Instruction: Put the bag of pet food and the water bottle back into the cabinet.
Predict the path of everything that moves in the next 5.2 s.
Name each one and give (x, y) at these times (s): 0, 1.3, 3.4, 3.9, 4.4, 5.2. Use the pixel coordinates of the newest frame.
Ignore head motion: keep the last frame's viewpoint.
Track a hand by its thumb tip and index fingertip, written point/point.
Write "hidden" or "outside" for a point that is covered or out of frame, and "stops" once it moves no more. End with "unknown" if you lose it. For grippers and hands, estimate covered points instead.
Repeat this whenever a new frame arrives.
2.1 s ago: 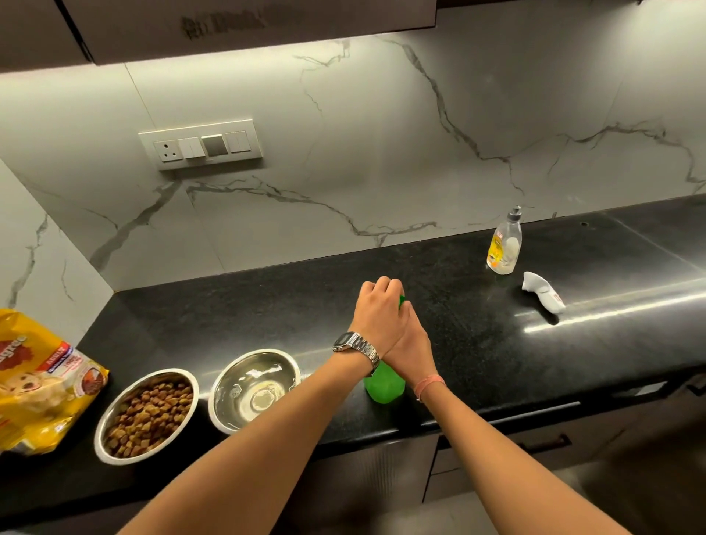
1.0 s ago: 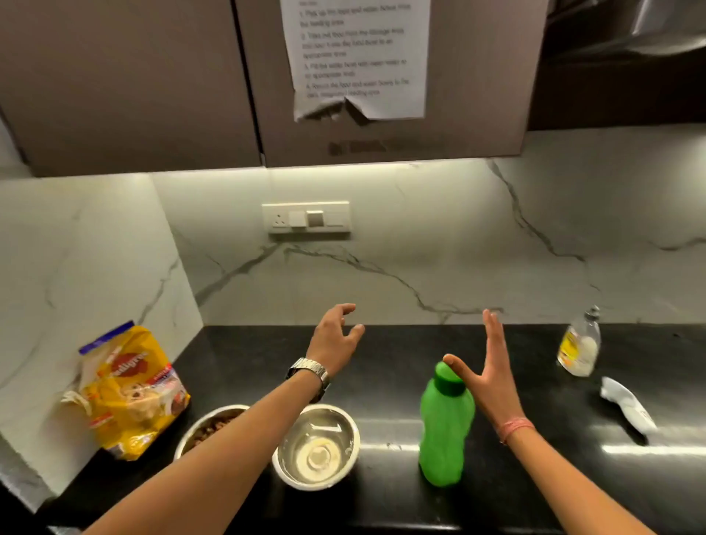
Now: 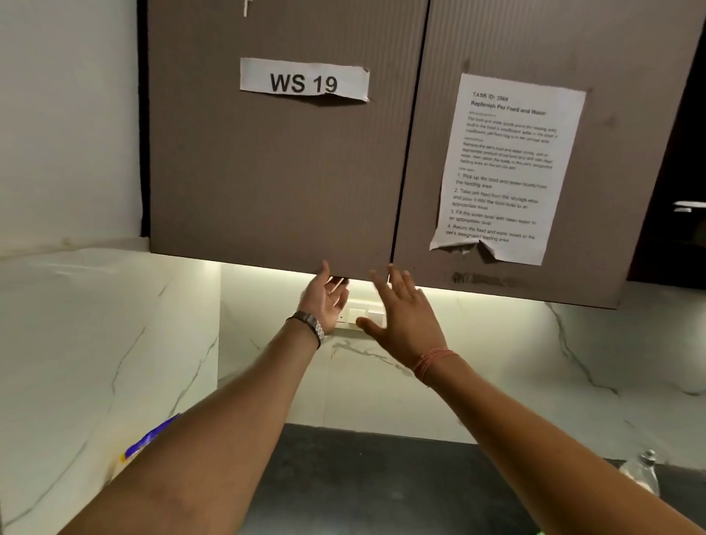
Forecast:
yellow Pedigree pet food bag: (141, 449) (141, 449) hidden (243, 170) (228, 171) (230, 176)
brown cabinet door labeled WS 19: (281, 121) (43, 146) (15, 65) stops
left hand: (328, 263)/(341, 268) (54, 332)/(78, 298) unknown
right hand: (360, 311)/(380, 260) (184, 409)/(173, 345) unknown

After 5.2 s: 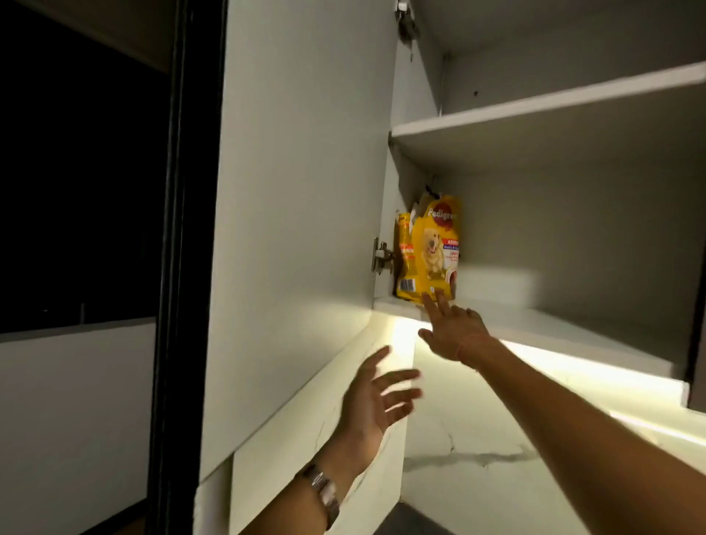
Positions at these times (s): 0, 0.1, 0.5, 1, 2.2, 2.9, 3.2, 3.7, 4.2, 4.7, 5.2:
brown cabinet door labeled WS 19: (300, 182) (300, 182) (325, 180) (462, 191) (498, 233) stops
brown cabinet door with instruction sheet: (699, 359) (699, 359) (699, 359) (699, 359) (699, 359) outside outside hidden hidden hidden hidden
left hand: (367, 364)/(384, 351) (308, 380)/(343, 364) (360, 420)/(345, 379) (513, 379)/(459, 348) (538, 384)/(475, 339) outside outside unknown
right hand: (416, 332)/(424, 293) (419, 347)/(422, 299) (431, 374)/(415, 298) (654, 380)/(675, 288) outside outside outside unknown

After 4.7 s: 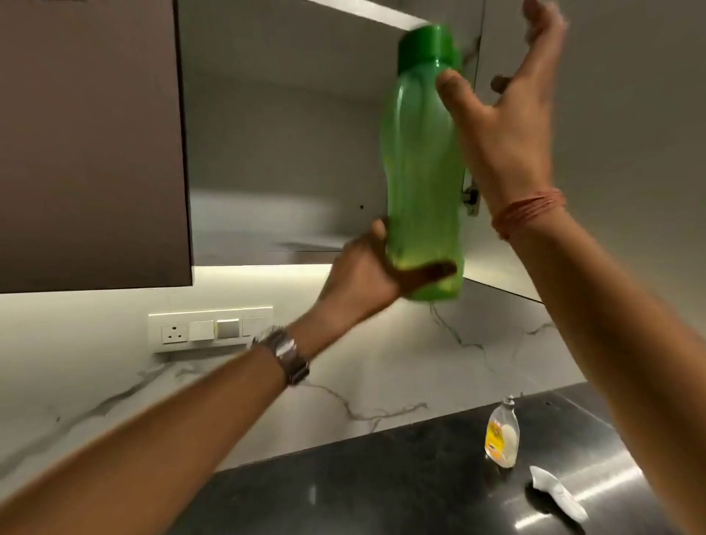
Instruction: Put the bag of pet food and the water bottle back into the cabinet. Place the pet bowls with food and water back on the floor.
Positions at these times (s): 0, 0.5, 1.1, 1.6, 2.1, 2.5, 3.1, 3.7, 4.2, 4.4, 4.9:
green plastic water bottle: (424, 165) (399, 165) (397, 176) (398, 176) (398, 176) (398, 176) hidden hidden hidden hidden hidden
brown cabinet door with instruction sheet: (618, 154) (618, 154) (618, 154) (618, 154) (637, 137) (661, 129) (368, 116) (353, 126) (352, 205) (352, 205) hidden
left hand: (454, 268)/(402, 231) (407, 223)/(375, 203) (383, 223)/(376, 239) (399, 249)/(374, 231) (387, 284)/(378, 244) (469, 336)/(470, 283) (303, 310)/(337, 314) (261, 279)/(287, 320) (263, 336)/(274, 361) (248, 508)/(236, 527) outside
right hand: (447, 77)/(526, 20) (403, 220)/(416, 195) (393, 230)/(393, 236) (401, 284)/(404, 256) (557, 298)/(581, 296) (552, 302)/(566, 296) (338, 328)/(369, 258) (331, 339)/(330, 263) (334, 344)/(325, 276) (305, 432)/(303, 371) outside

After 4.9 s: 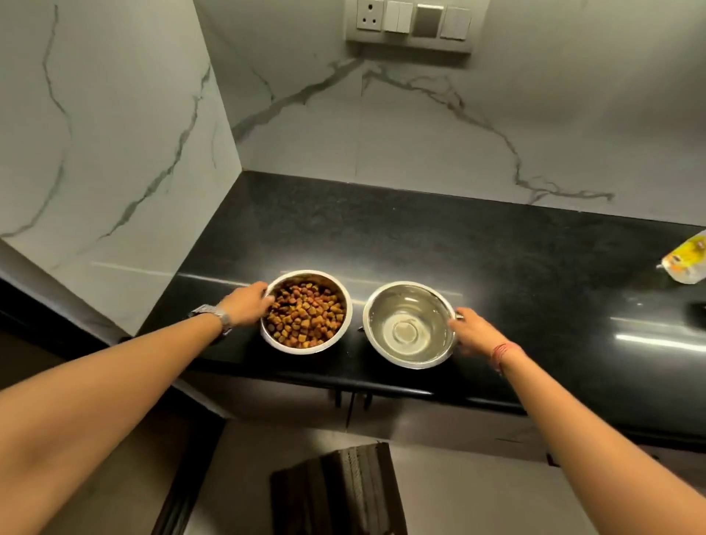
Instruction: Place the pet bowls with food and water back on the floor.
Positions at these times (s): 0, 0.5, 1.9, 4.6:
steel bowl of kibble: (306, 312) (292, 322) outside outside
steel bowl of water: (409, 324) (403, 327) outside outside
left hand: (271, 300)/(270, 293) (260, 335)/(261, 321) outside outside
right hand: (450, 326)/(443, 319) (444, 348)/(432, 332) outside outside

